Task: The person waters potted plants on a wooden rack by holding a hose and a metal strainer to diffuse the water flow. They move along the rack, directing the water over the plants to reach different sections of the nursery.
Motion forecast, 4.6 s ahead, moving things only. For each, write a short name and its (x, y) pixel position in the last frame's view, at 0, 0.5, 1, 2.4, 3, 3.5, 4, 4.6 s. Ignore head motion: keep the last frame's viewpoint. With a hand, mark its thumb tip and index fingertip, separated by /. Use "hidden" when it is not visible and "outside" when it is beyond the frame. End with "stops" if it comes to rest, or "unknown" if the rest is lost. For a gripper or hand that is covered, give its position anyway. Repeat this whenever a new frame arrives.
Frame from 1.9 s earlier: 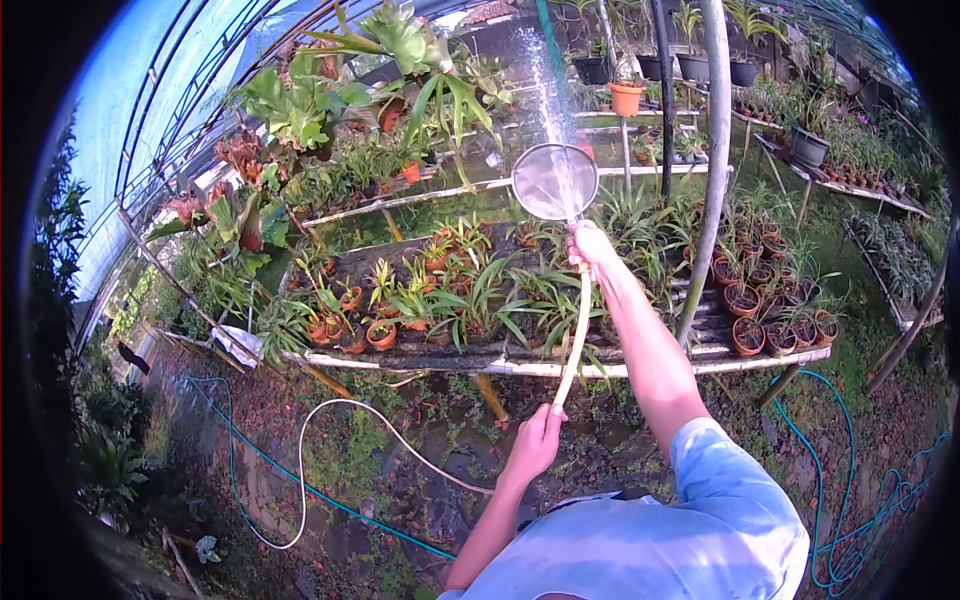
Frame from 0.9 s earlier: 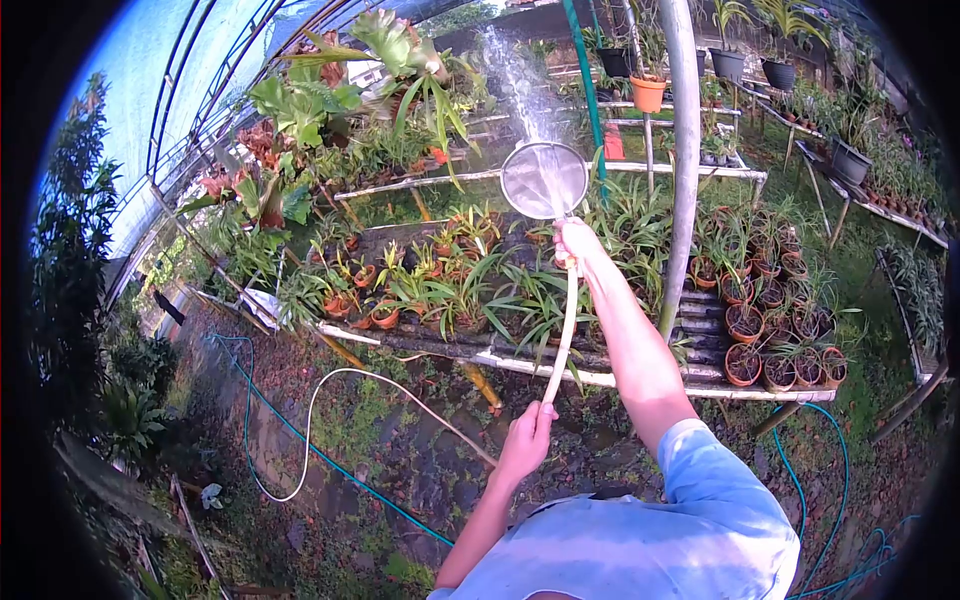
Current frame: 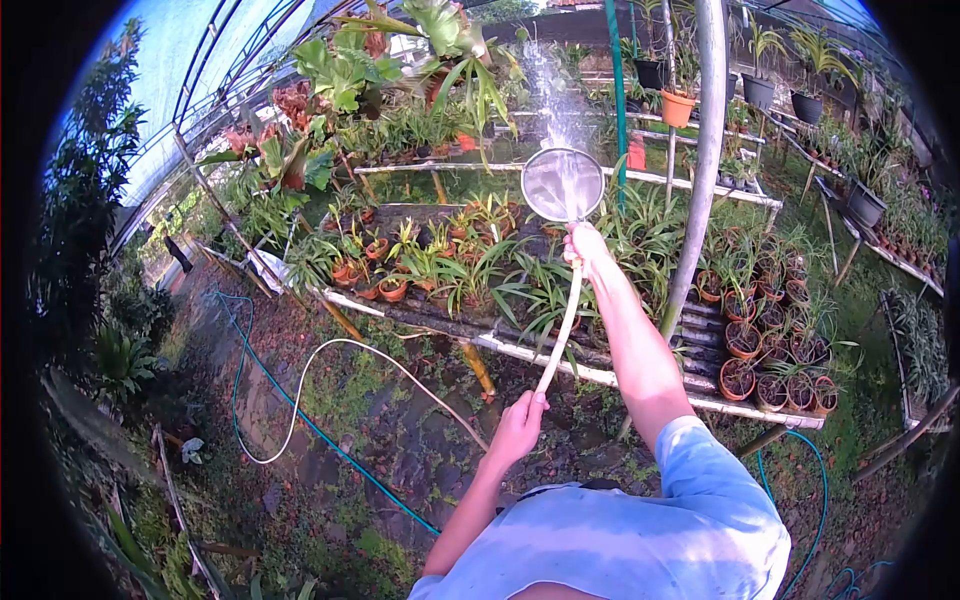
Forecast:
round metal mesh strainer: (562, 184) (564, 183) (561, 177) (698, 297) (759, 314) (807, 283) (835, 320) (847, 331)
cream garden hose: (559, 345) (563, 337) (571, 333) (581, 528) (654, 550) (708, 540) (740, 560) (761, 531)
left hand: (541, 397)/(542, 407) (542, 397)/(543, 407) (548, 399)/(550, 409) (476, 583)/(465, 591) outside outside outside (701, 595)/(699, 599)
right hand: (569, 226)/(568, 226) (570, 224)/(571, 226) (571, 220)/(570, 221) (703, 352)/(694, 353) (759, 366)/(752, 367) (800, 341)/(792, 341) (824, 376)/(817, 376) (832, 386)/(825, 388)

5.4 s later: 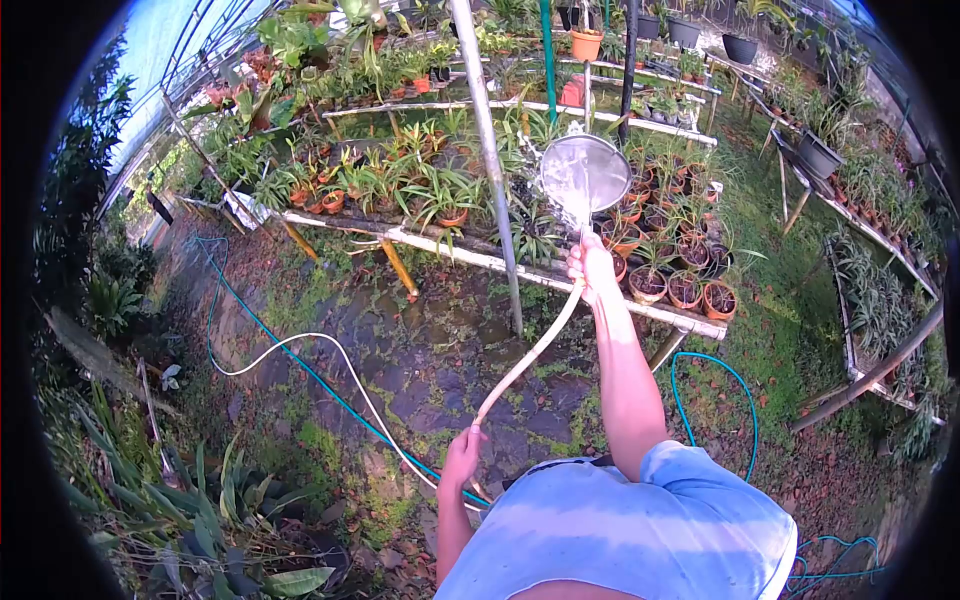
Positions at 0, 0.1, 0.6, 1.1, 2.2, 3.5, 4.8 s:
round metal mesh strainer: (583, 174) (577, 177) (563, 162) (559, 128) (567, 124) (566, 102) (569, 68)
cream garden hose: (525, 363) (520, 364) (510, 360) (528, 337) (542, 329) (546, 260) (548, 181)
left hand: (476, 428)/(483, 441) (469, 430)/(478, 443) (465, 432)/(474, 444) (482, 417)/(489, 429) (496, 415)/(501, 424) (499, 328)/(493, 341) (513, 219)/(514, 237)
right hand: (587, 237)/(579, 234) (581, 239)/(574, 239) (569, 220)/(559, 218) (572, 189)/(562, 186) (578, 178)/(571, 181) (580, 139)/(574, 143) (577, 98)/(572, 99)

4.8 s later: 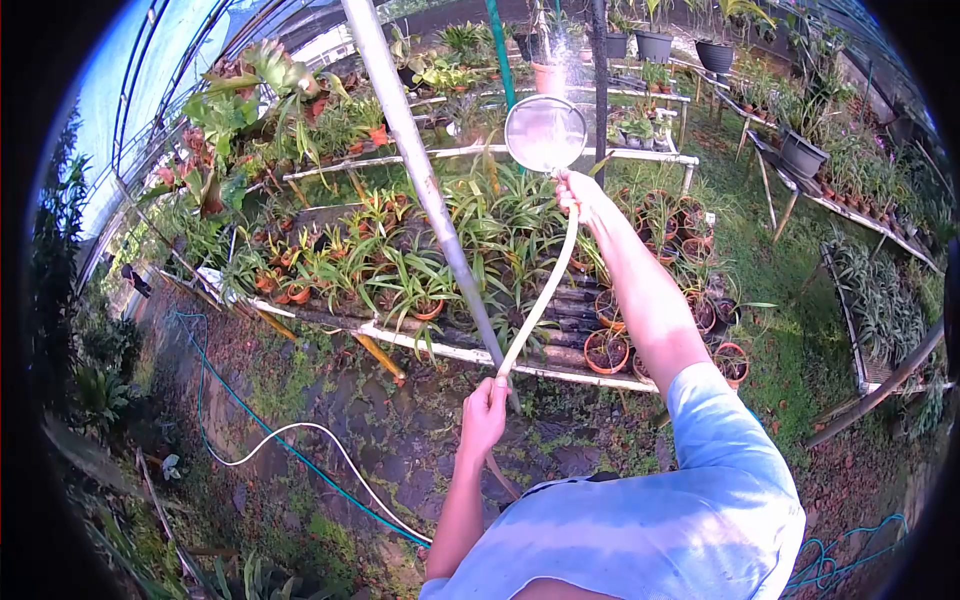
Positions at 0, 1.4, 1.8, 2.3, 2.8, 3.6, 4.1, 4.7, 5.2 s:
round metal mesh strainer: (546, 133) (511, 135) (471, 157) (449, 129) (531, 127) (628, 165) (660, 134) (672, 106) (671, 98)
cream garden hose: (537, 312) (539, 315) (531, 331) (504, 307) (531, 304) (570, 383) (630, 329) (665, 278) (666, 267)
left hand: (500, 381)/(504, 397) (505, 383)/(505, 398) (507, 403)/(508, 417) (490, 384)/(492, 397) (502, 379)/(504, 392) (513, 456)/(513, 462) (592, 403)/(589, 408) (643, 342)/(636, 350) (647, 330)/(640, 336)
right hand: (560, 176)/(553, 179) (540, 180)/(531, 184) (509, 198)/(502, 203) (482, 173)/(474, 176) (543, 172)/(537, 175) (630, 220)/(625, 226) (667, 182)/(658, 184) (682, 148)/(673, 151) (680, 142)/(672, 143)

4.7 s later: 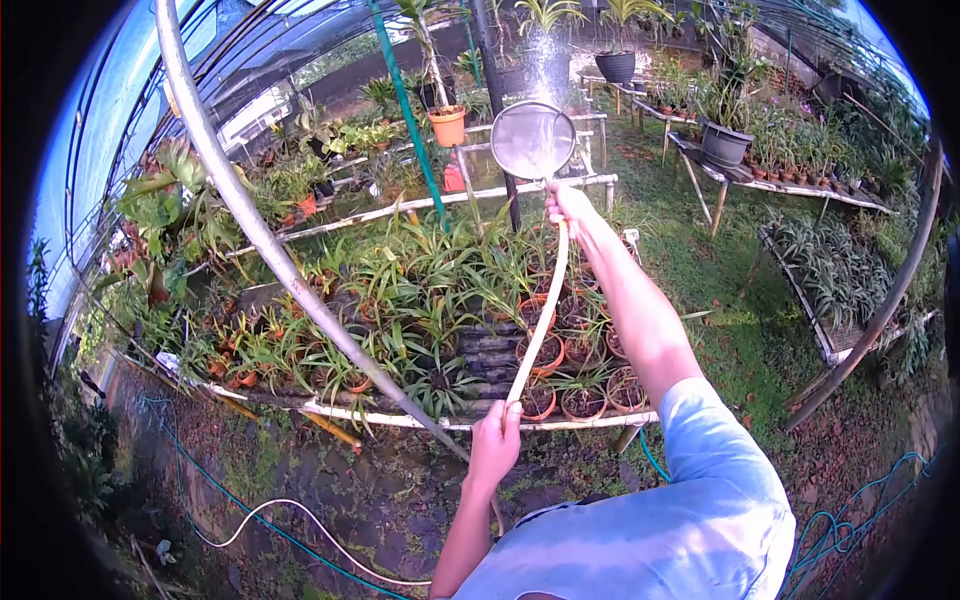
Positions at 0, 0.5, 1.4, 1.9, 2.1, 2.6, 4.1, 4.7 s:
round metal mesh strainer: (533, 141) (532, 133) (535, 135) (542, 184) (535, 235) (487, 374) (688, 432) (677, 483)
cream garden hose: (540, 333) (541, 320) (544, 322) (545, 366) (530, 413) (476, 540) (662, 573) outside
left hand: (516, 407)/(515, 415) (519, 394)/(517, 400) (522, 391)/(521, 397) (512, 436)/(512, 441) (485, 486)/(490, 490) (440, 599)/outside outside outside
right hand: (550, 184)/(542, 189) (548, 177)/(541, 181) (552, 177)/(546, 182) (561, 227)/(554, 232) (552, 279)/(548, 285) (501, 424)/(495, 424) (682, 465)/(682, 469) (673, 519)/(670, 520)

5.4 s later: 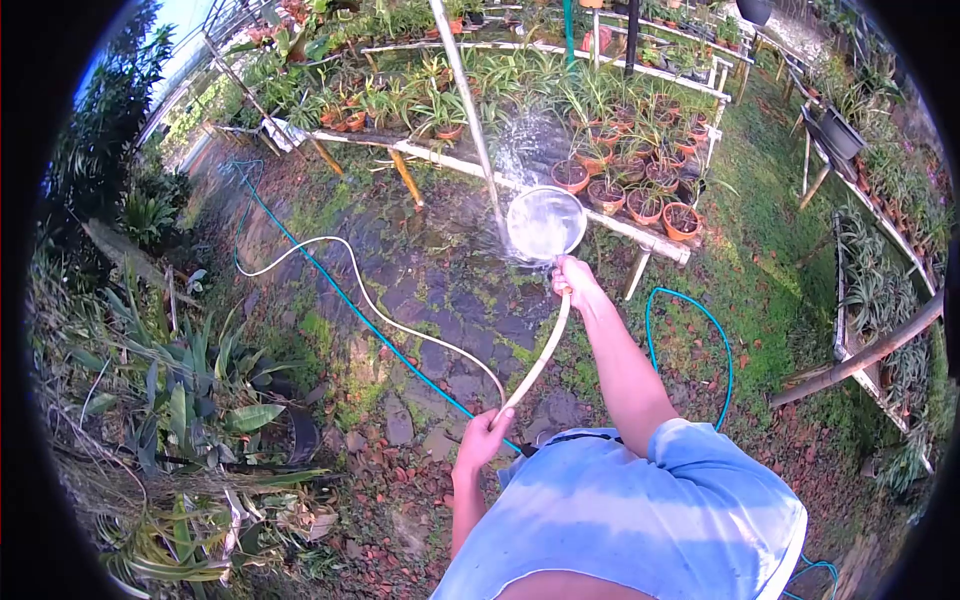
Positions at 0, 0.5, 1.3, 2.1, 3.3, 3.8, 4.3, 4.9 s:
round metal mesh strainer: (545, 222) (571, 223) (561, 210) (502, 167) (658, 217) (646, 271) (650, 263) (703, 277)
cream garden hose: (543, 358) (592, 366) (569, 342) (491, 289) (582, 342) (648, 413) (667, 413) (658, 380)
left hand: (509, 411)/(502, 430) (571, 428)/(562, 448) (557, 392)/(551, 414) (472, 337)/(467, 362) (546, 388)/(534, 405) (628, 463)/(616, 483) (657, 478)/(644, 496) (633, 418)/(611, 438)
right hand: (557, 260)/(557, 262) (586, 262)/(587, 265) (570, 237)/(573, 243) (507, 195)/(506, 198) (639, 252)/(638, 251) (652, 311)/(656, 315) (657, 305)/(655, 305) (689, 304)/(688, 305)

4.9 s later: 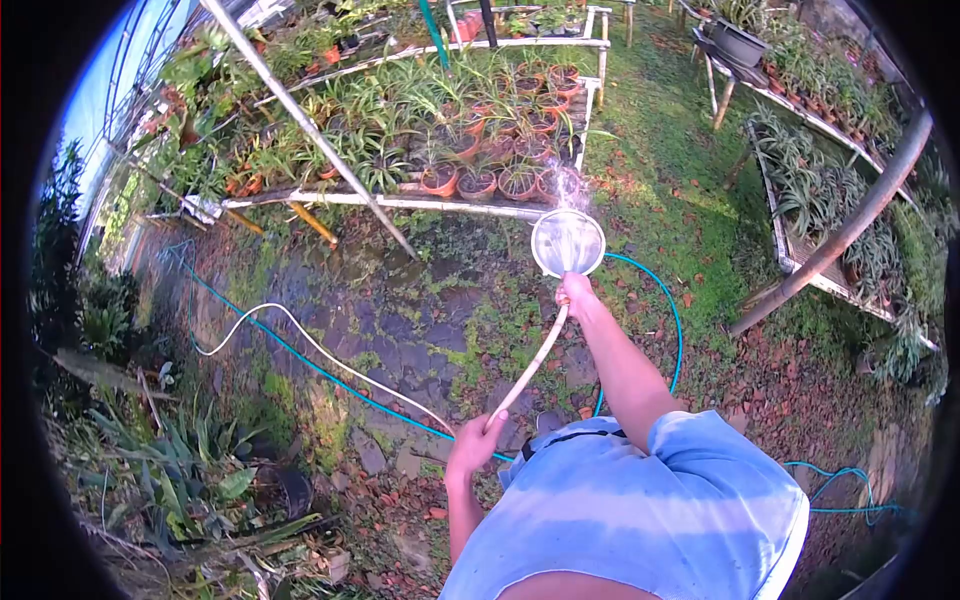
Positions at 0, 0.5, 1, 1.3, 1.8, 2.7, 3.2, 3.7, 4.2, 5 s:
round metal mesh strainer: (569, 243) (598, 189) (623, 123) (634, 113) (620, 135) (624, 127) (618, 102) (567, 79) (601, 47) outside
cream garden hose: (534, 366) (576, 315) (647, 234) (656, 217) (630, 251) (639, 272) (639, 208) (607, 167) (623, 136) (681, 79)
left hand: (503, 414)/(492, 437) (548, 364)/(539, 388) (652, 274)/(646, 304) (661, 262)/(659, 287) (615, 293)/(612, 314) (647, 352)/(645, 379) (635, 262)/(631, 286) (594, 215)/(601, 245) (626, 166)/(632, 195) (689, 119)/(691, 146)
right hand: (561, 275)/(559, 277) (595, 225)/(593, 226) (630, 154)/(628, 154) (638, 143)/(638, 144) (628, 169)/(625, 169) (630, 151)/(632, 152) (626, 124)/(629, 125) (583, 101)/(585, 101) (605, 70)/(604, 70) (653, 18)/(650, 18)

